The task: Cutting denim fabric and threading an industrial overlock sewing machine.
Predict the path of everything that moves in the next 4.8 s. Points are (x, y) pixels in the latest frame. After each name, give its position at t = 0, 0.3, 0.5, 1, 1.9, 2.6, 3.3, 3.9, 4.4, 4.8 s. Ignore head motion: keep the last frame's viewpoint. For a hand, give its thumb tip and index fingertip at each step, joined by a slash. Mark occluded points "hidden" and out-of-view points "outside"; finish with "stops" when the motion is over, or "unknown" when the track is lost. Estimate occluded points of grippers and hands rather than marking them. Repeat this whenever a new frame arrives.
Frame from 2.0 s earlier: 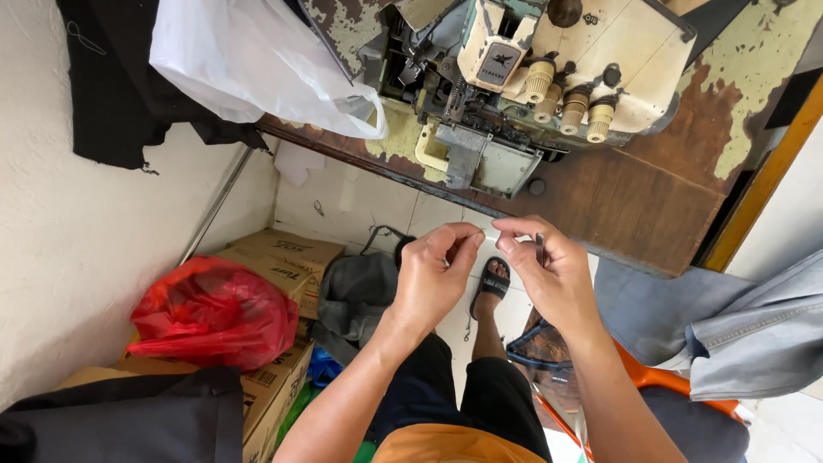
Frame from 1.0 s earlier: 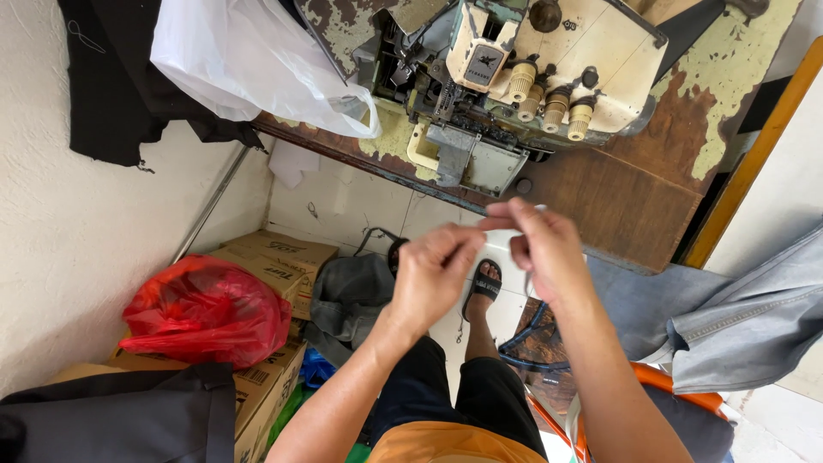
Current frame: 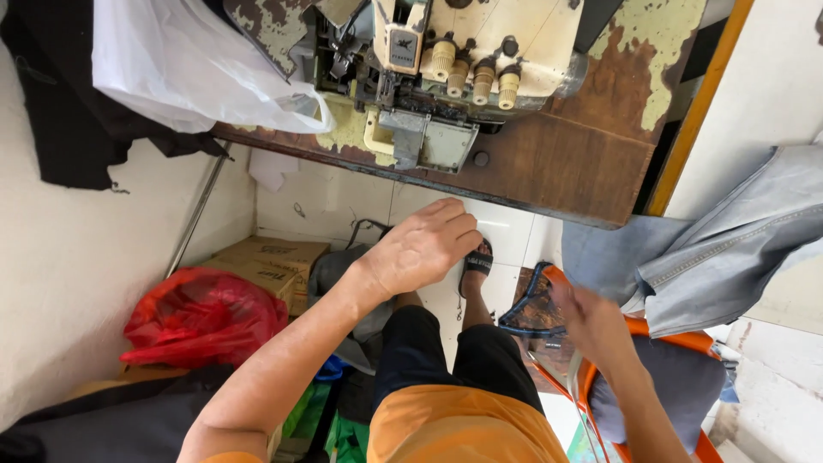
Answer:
curved metal tweezers: hidden hidden hidden (529, 249) (501, 244) (495, 251) (505, 207) (555, 132) (586, 85) (588, 88)
silver sewing machine handwheel: (575, 73) (575, 73) (575, 73) (575, 73) (575, 73) (575, 73) (575, 73) (564, 87) (557, 96) (557, 98)
thin sewing thread: hidden hidden hidden hidden (463, 235) (456, 236) (457, 201) hidden hidden hidden
left hand: (470, 230)/(465, 245) (470, 236)/(466, 242) (449, 234)/(442, 240) (462, 248)/(463, 245) (458, 227)/(463, 247) (448, 221)/(458, 237) (455, 206)/(459, 200) (431, 165)/(437, 164) (442, 200)/(446, 198) (450, 202)/(455, 199)
right hand: (559, 298)/(570, 308) (504, 257)/(490, 274) (557, 314)/(559, 312) (499, 253)/(484, 269) (459, 260)/(463, 224) (455, 242)/(458, 225) (470, 195)/(468, 197) (599, 47)/(582, 55) (564, 83)/(573, 62) (570, 81)/(571, 84)

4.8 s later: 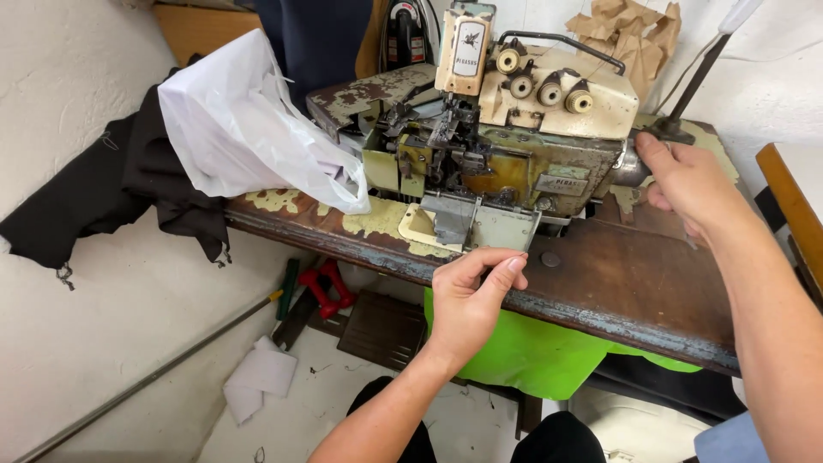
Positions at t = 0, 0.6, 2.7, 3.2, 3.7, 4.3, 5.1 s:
curved metal tweezers: (664, 157) (670, 160) hidden hidden hidden (563, 307) (544, 226)
right hand: (642, 135)/(639, 168) (630, 173)/(637, 146) (568, 416)/(554, 413) (421, 458)/(424, 462) outside (576, 335)/(565, 331) (555, 231)/(541, 225)

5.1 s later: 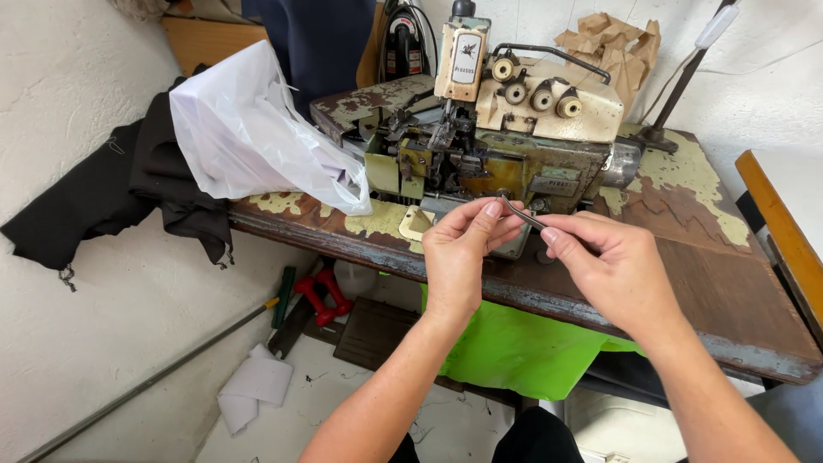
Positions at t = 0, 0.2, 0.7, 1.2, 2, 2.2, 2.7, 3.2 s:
curved metal tweezers: (538, 224) (542, 218) (531, 229) (533, 234) (523, 202) (503, 169) (482, 153) (482, 152)
left hand: (495, 204)/(504, 198) (496, 203)/(505, 198) (496, 207)/(505, 201) (495, 210)/(504, 204) (467, 238)/(459, 202) (378, 220)/(377, 201) (381, 225)/(388, 216) (377, 224)/(387, 217)
right hand: (549, 228)/(535, 223) (555, 224)/(543, 215) (540, 242)/(533, 229) (539, 245)/(535, 232) (539, 215)/(530, 209) (516, 178)/(505, 176) (499, 163)/(489, 163) (500, 160)/(490, 155)

